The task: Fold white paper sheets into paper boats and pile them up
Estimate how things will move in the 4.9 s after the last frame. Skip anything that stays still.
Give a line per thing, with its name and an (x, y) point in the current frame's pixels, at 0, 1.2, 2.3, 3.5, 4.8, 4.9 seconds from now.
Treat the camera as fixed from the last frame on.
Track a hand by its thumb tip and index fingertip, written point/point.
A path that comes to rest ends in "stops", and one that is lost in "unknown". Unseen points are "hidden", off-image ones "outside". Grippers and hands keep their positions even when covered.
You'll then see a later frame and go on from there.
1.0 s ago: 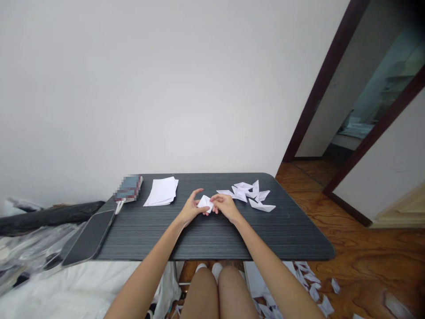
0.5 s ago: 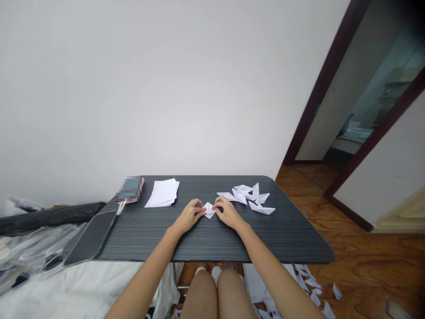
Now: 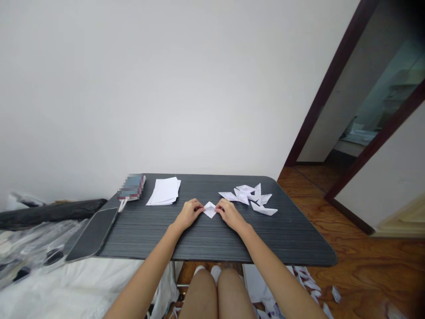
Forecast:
left hand: (205, 209)/(205, 210) (202, 207)/(201, 209) (210, 209)/(214, 205) (205, 202)/(211, 202) (211, 206)/(212, 207) (211, 206)/(212, 208)
right hand: (216, 209)/(215, 211) (217, 208)/(214, 205) (217, 212)/(209, 203) (217, 205)/(213, 204) stops

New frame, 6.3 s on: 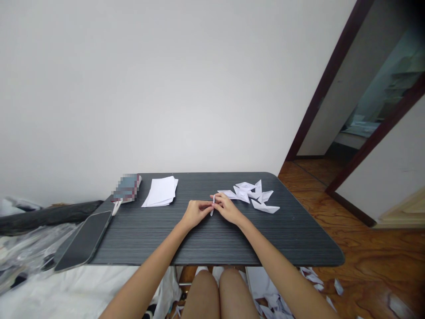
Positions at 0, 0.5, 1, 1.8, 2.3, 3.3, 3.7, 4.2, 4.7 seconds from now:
left hand: (213, 208)/(217, 204) (212, 206)/(214, 202) (207, 199)/(209, 195) (215, 203)/(218, 210) (219, 210)/(218, 218) (211, 203)/(212, 201) (209, 203)/(210, 203) (209, 210)/(214, 202) (209, 209)/(212, 205)
right hand: (212, 204)/(208, 202) (215, 204)/(209, 203) (217, 199)/(208, 195) (213, 200)/(212, 202) (213, 198)/(212, 206) (211, 201)/(210, 201) (212, 202)/(212, 202) (220, 197)/(217, 199) (216, 208)/(214, 206)

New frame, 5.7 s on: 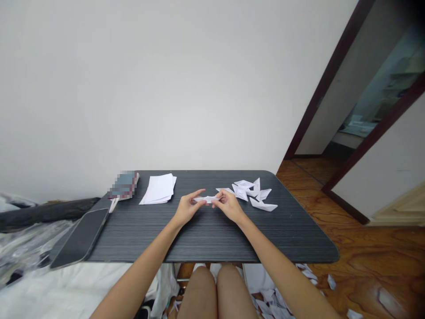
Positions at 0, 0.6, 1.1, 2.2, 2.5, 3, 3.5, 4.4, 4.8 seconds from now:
folded white paper boat: (208, 199) (209, 203) (207, 204) (222, 205) (223, 205) (228, 195) hidden hidden hidden
white paper sheet: (159, 189) (159, 189) (159, 189) (157, 187) (158, 187) (161, 186) (209, 193) (213, 201) (214, 202)
left hand: (206, 201)/(206, 191) (207, 201)/(210, 203) (202, 199)/(207, 192) (164, 190)/(165, 185) (167, 197)/(164, 192) (159, 191)/(160, 189) (204, 186)/(204, 191) (209, 189)/(211, 185) (211, 191)/(213, 190)
right hand: (212, 201)/(218, 200) (211, 201)/(209, 204) (213, 200)/(210, 205) (229, 198)/(222, 196) (220, 205)/(215, 206) (236, 193)/(230, 191) (224, 192)/(220, 181) (219, 192)/(219, 194) (221, 191)/(221, 194)

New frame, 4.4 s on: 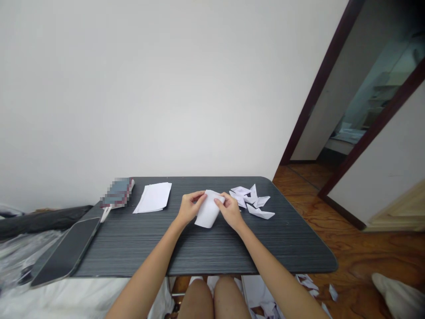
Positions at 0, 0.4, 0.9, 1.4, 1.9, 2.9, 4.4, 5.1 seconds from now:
left hand: (206, 197)/(208, 192) (207, 198)/(210, 198) (204, 196)/(206, 200) (201, 194)/(203, 201) (199, 193)/(201, 201) (193, 192)/(193, 203) (202, 196)/(204, 198) (207, 197)/(210, 200)
right hand: (216, 199)/(216, 201) (217, 198)/(218, 201) (218, 197)/(216, 193) (218, 198)/(212, 201) (217, 197)/(215, 206) (214, 202)/(215, 208) (231, 191)/(227, 197) (218, 204)/(212, 199)

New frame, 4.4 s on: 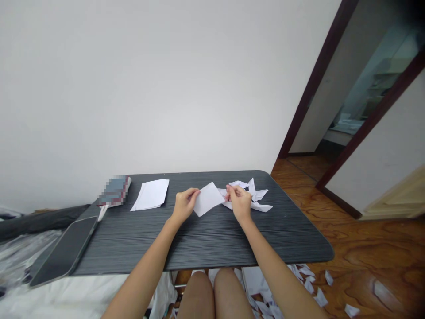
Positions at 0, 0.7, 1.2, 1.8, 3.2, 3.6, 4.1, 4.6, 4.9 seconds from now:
white paper sheet: (208, 198) (213, 203) (214, 202) (215, 200) (218, 222) (215, 221) (218, 218) (211, 212) (201, 195)
left hand: (199, 192)/(201, 194) (204, 193)/(207, 196) (206, 195)/(209, 199) (207, 198)/(211, 197) (212, 212)/(213, 218) (211, 212)/(211, 220) (212, 209)/(212, 215) (209, 199)/(206, 208) (194, 188)/(195, 197)
right hand: (228, 186)/(225, 193) (215, 200)/(209, 194) (217, 200)/(209, 195) (217, 201)/(210, 197) (213, 211)/(213, 208) (213, 208)/(213, 210) (213, 199)/(217, 209) (210, 203)/(211, 211) (223, 190)/(222, 199)

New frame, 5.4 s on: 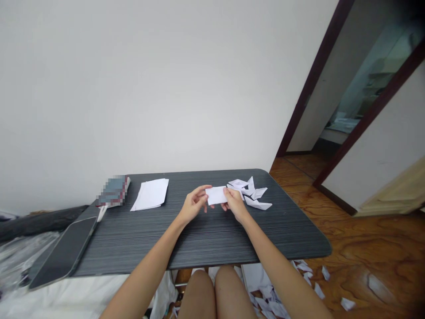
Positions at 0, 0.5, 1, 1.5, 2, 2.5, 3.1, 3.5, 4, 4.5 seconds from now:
white paper sheet: (216, 195) (220, 198) (215, 192) (216, 196) (216, 197) (218, 200) (219, 201) (217, 200) (218, 203) (219, 205)
left hand: (209, 196)/(211, 186) (211, 204)/(216, 200) (206, 195)/(208, 196) (209, 199)/(212, 195) (209, 197)/(210, 193) (206, 199)/(214, 198) (208, 205)/(215, 198) (207, 203)/(212, 201) (210, 198)/(215, 201) (209, 198)/(214, 200)
right hand: (224, 186)/(222, 197) (225, 186)/(226, 197) (218, 195)/(221, 180) (217, 195)/(218, 195) (218, 193)/(223, 196) (219, 195)/(222, 190) (219, 199)/(219, 192) (218, 198)/(214, 198) (218, 200)/(210, 202) (218, 203)/(214, 204)

